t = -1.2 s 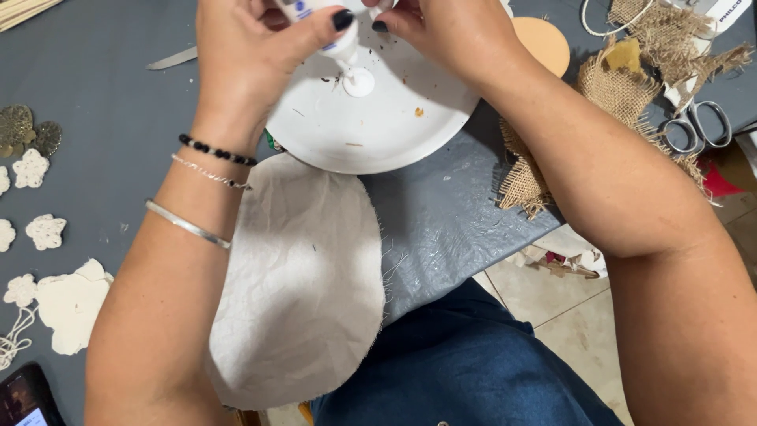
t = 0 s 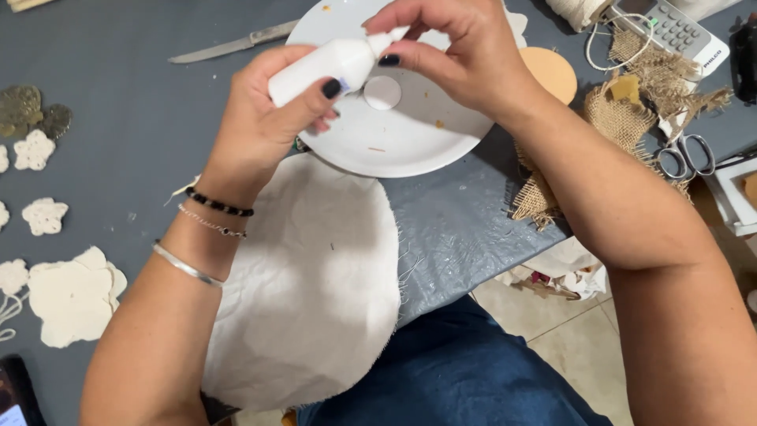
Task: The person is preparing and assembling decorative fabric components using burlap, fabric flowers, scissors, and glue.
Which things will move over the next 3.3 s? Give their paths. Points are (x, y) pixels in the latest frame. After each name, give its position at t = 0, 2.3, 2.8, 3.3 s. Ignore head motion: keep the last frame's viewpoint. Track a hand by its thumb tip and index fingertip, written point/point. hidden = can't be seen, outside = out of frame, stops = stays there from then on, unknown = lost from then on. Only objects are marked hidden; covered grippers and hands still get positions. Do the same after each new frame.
left hand: (339, 85)/(332, 57) (242, 361)/(244, 345) unknown

